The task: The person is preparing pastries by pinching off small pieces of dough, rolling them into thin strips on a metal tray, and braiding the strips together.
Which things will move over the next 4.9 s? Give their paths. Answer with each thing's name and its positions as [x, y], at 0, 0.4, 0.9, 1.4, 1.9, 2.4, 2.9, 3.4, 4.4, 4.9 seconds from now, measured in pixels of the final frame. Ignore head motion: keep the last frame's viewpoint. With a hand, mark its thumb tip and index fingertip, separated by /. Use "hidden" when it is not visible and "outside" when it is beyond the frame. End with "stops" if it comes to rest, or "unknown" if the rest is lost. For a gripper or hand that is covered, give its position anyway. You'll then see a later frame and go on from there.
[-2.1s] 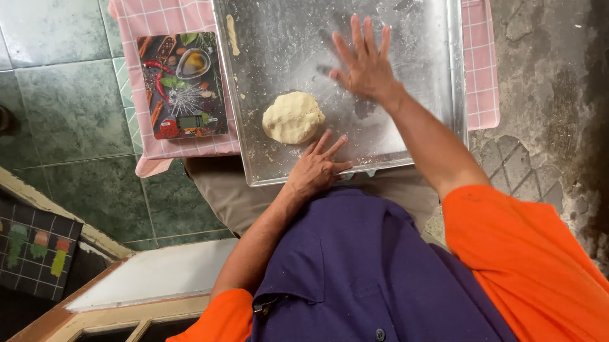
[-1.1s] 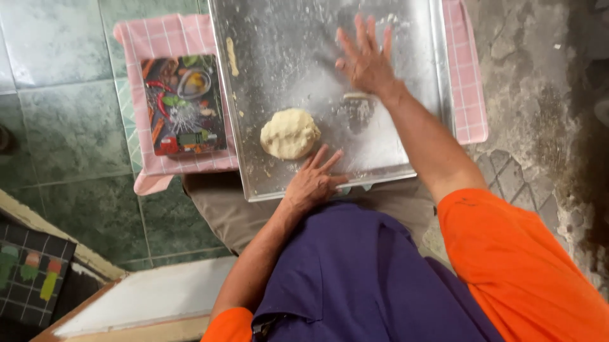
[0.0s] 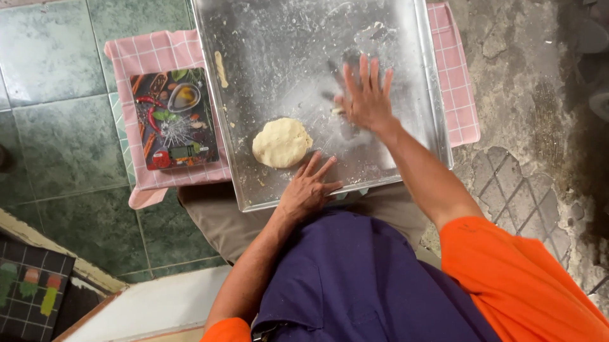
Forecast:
thin dough strip: [340, 111] [337, 103] [338, 103] [346, 100] [355, 97] [352, 95] [356, 96] [353, 95] stops
left hand: [334, 199]/[342, 184] [335, 199]/[342, 185] [334, 198]/[341, 185] [334, 198]/[341, 185] [339, 199]/[341, 185] [334, 185]/[335, 172] [330, 182]/[332, 170] [329, 180]/[331, 170] [316, 182]/[317, 174] [315, 159]/[318, 150]
right hand: [336, 93]/[346, 61] [321, 82]/[326, 45] [318, 75]/[327, 39] [316, 121]/[321, 86] [360, 41]/[362, 20] [359, 92]/[360, 74] [375, 98]/[379, 92] [385, 100]/[377, 97] [357, 103]/[356, 102] [357, 94]/[358, 96]

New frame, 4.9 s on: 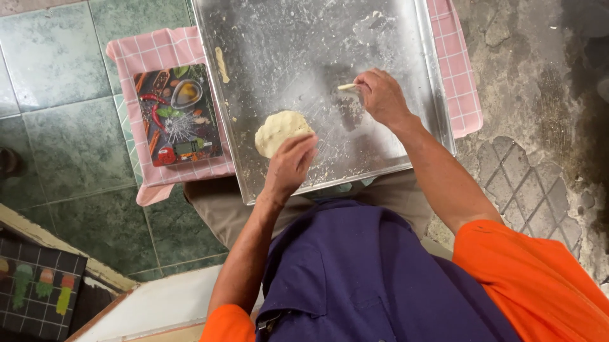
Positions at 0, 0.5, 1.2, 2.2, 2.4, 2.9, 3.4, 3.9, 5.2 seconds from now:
thin dough strip: [350, 86] [342, 111] [331, 99] [327, 111] [328, 112] [318, 116] [306, 117] [290, 112] [255, 82]
left hand: [316, 149]/[319, 140] [335, 113]/[337, 101] [327, 94]/[326, 88] [324, 114]/[322, 107] [324, 117]/[322, 110] [316, 120]/[311, 110] [301, 120]/[298, 114] [283, 120]/[281, 109] [257, 95]/[252, 89]
right hand: [356, 84]/[358, 85] [341, 107]/[342, 107] [335, 89]/[336, 88] [332, 110]/[335, 109] [331, 111]/[334, 105] [329, 117]/[328, 111] [316, 112]/[315, 113] [297, 106]/[298, 105] [261, 73]/[261, 74]

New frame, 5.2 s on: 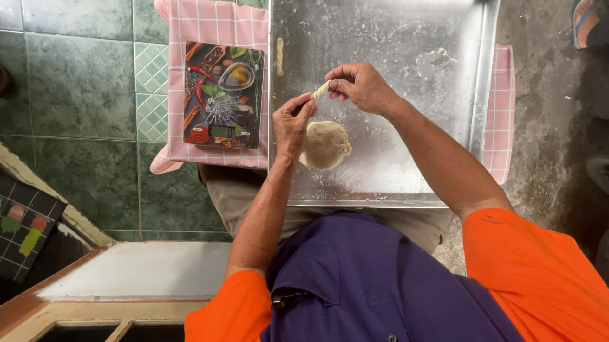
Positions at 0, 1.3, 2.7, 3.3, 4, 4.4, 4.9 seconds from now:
thin dough strip: [321, 90] [285, 59] stops
left hand: [315, 101]/[310, 94] [282, 81]/[290, 89] [302, 86]/[293, 94] [301, 90]/[289, 91] [300, 99]/[287, 90] [297, 101]/[286, 91] [304, 112]/[298, 98]
right hand: [329, 83]/[327, 83] [285, 42]/[290, 47] [286, 39]/[288, 40] [286, 37]/[291, 39] [295, 84]/[285, 74] [301, 87]/[284, 83] [315, 113]/[307, 104]

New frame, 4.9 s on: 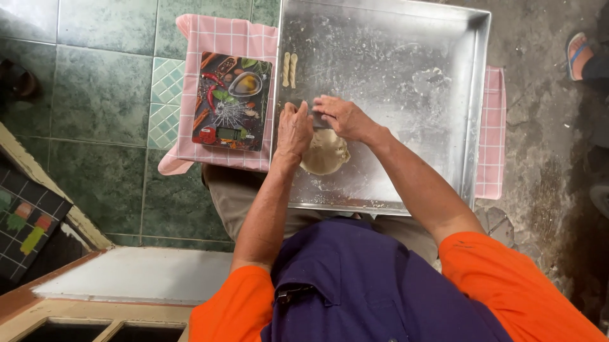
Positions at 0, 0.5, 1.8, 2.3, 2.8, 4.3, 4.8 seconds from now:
small dough piece: hidden hidden [359, 173] [349, 152] [348, 150] [353, 144] [331, 145]
left hand: [311, 118]/[305, 105] [339, 152]/[336, 132] [341, 165]/[346, 141] [347, 154]/[347, 148] [318, 138]/[320, 133] [324, 147]/[324, 148] [322, 142]/[322, 137]
right hand: [321, 117]/[313, 109] [346, 161]/[341, 143] [360, 177]/[358, 171] [353, 157]/[353, 151] [351, 145]/[347, 151] [353, 146]/[351, 138] [336, 143]/[332, 139]

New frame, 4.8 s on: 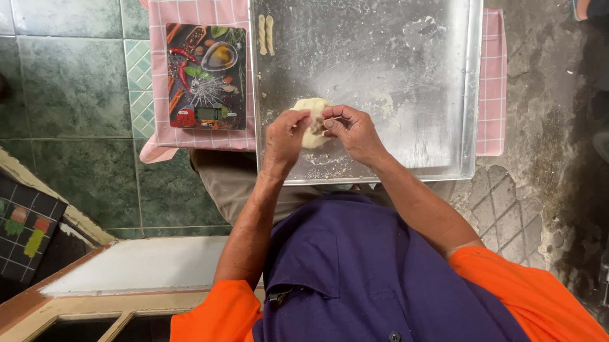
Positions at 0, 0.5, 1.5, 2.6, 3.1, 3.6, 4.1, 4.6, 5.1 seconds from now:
small dough piece: [320, 122] [211, 78] [205, 79] [205, 79] [217, 79] [340, 132] [356, 129] [362, 139] [355, 138]
left hand: [310, 119]/[310, 114] [204, 77]/[199, 77] [141, 81]/[140, 67] [175, 72]/[176, 68] [220, 81]/[209, 80] [337, 131]/[335, 124] [360, 129]/[355, 121] [360, 136]/[368, 141] [357, 139]/[356, 135]
right hand: [324, 120]/[321, 115] [366, 112]/[362, 110] [374, 110]/[370, 110] [374, 112]/[371, 113] [371, 110]/[368, 111] [340, 139]/[340, 125] [353, 140]/[354, 130] [358, 139]/[362, 132] [361, 137]/[358, 133]

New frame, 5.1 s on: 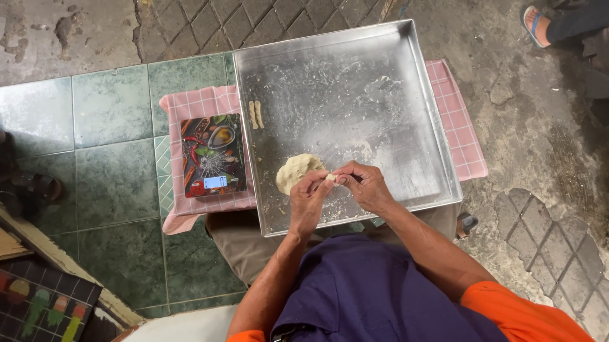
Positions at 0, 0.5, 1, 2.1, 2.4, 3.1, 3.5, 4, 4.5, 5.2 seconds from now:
small dough piece: [331, 178] [334, 177] [336, 176] [338, 175] [341, 178] [337, 169] [340, 175] [335, 170] [338, 174] [342, 170]
left hand: [332, 178]/[332, 175] [333, 181]/[340, 183] [333, 178]/[333, 178] [334, 179]/[335, 176] [333, 177]/[341, 183] [333, 170]/[338, 174] [336, 174]/[341, 179] [336, 171]/[335, 167] [339, 178]/[344, 181] [342, 171]/[338, 166]
right hand: [336, 176]/[335, 173] [335, 178]/[336, 177] [339, 172]/[344, 170] [338, 176]/[339, 169] [340, 187]/[340, 171] [338, 173]/[339, 170] [337, 179]/[342, 172] [339, 173]/[338, 169] [341, 172]/[343, 168] [341, 169]/[345, 165]

